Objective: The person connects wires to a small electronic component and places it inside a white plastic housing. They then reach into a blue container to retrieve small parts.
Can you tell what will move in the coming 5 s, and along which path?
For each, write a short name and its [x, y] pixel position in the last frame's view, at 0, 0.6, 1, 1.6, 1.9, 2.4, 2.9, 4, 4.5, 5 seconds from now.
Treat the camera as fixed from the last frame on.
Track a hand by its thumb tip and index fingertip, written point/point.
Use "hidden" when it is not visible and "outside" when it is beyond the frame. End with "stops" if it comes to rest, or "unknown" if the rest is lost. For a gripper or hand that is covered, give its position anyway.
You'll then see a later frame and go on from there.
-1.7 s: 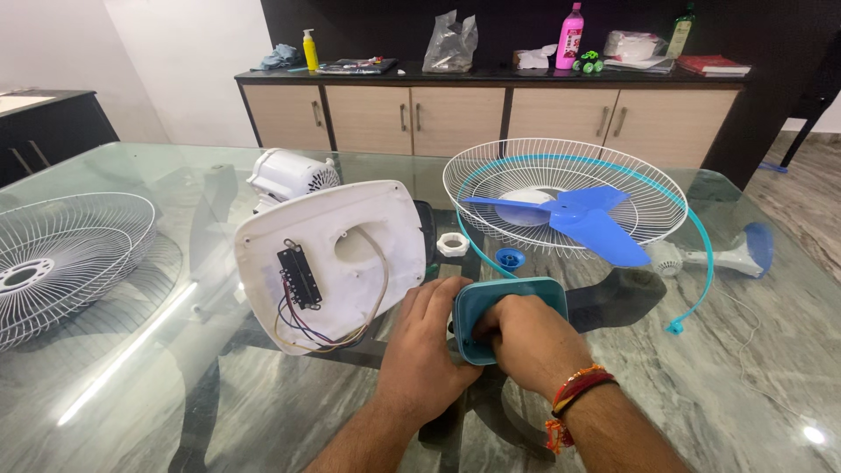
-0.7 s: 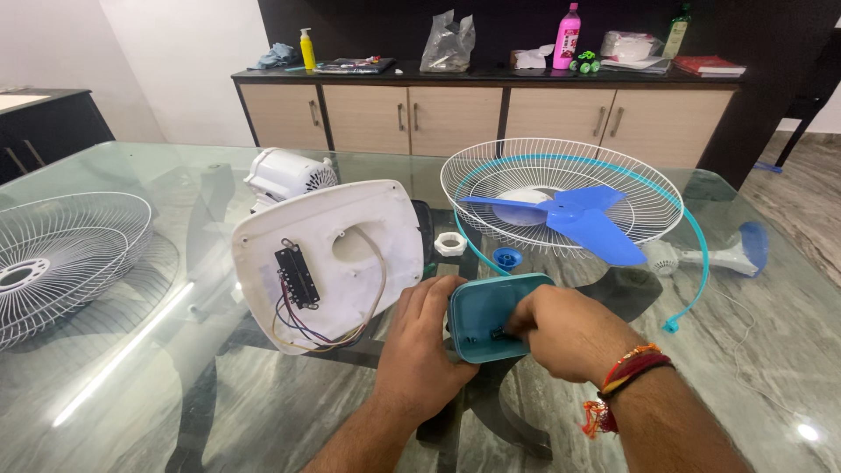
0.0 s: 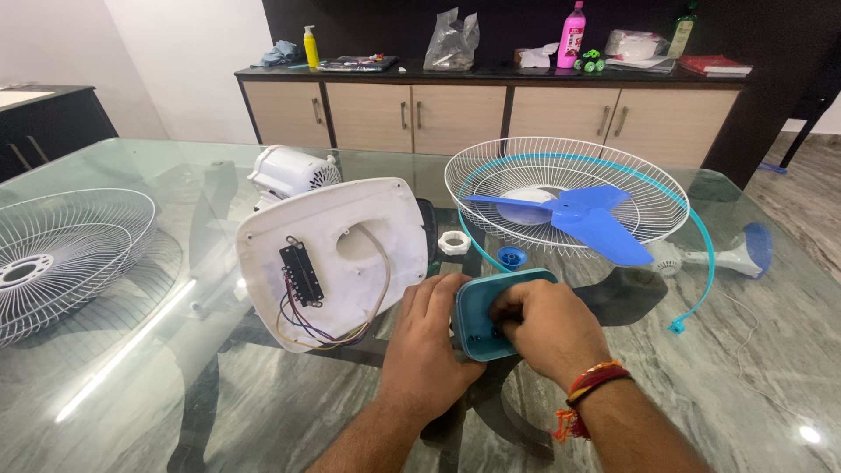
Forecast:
left hand: [487, 359]/[463, 278] [487, 362]/[468, 284] [497, 357]/[461, 273] [521, 369]/[457, 279] [521, 369]/[461, 289] [495, 358]/[461, 282] [499, 363]/[473, 287] stops
right hand: [506, 328]/[500, 315] [495, 325]/[489, 316] [487, 311]/[480, 305] [496, 294]/[493, 282] [479, 294]/[475, 284] [509, 307]/[509, 303] [522, 315]/[519, 311] [516, 328]/[511, 309] [521, 330]/[507, 313] [541, 333]/[514, 319]

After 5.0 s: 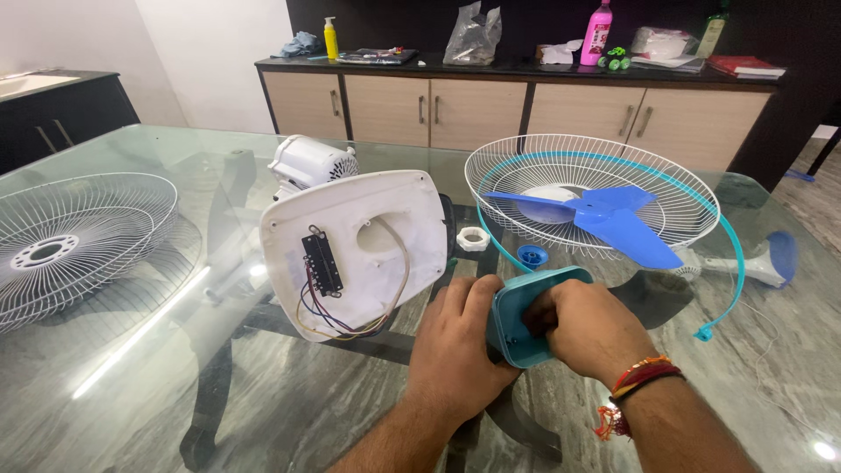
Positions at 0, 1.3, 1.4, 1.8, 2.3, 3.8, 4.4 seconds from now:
small dark screw: hidden hidden hidden hidden hidden [558, 321] [600, 339]
right hand: [562, 334]/[534, 318] [529, 335]/[519, 323] [525, 332]/[513, 321] [557, 314]/[538, 312] [601, 326]/[577, 309] [560, 328]/[566, 322] [606, 343]/[608, 339]

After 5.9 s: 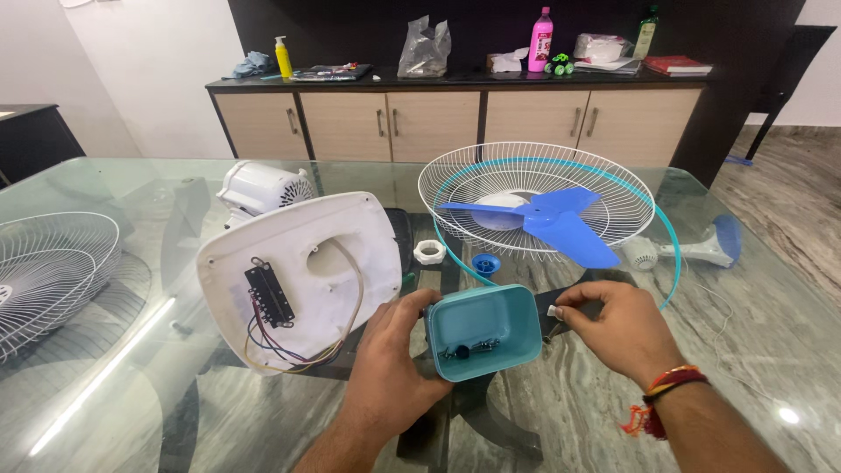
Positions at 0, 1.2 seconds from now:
right hand: [556, 312]/[564, 309] [518, 356]/[493, 327]

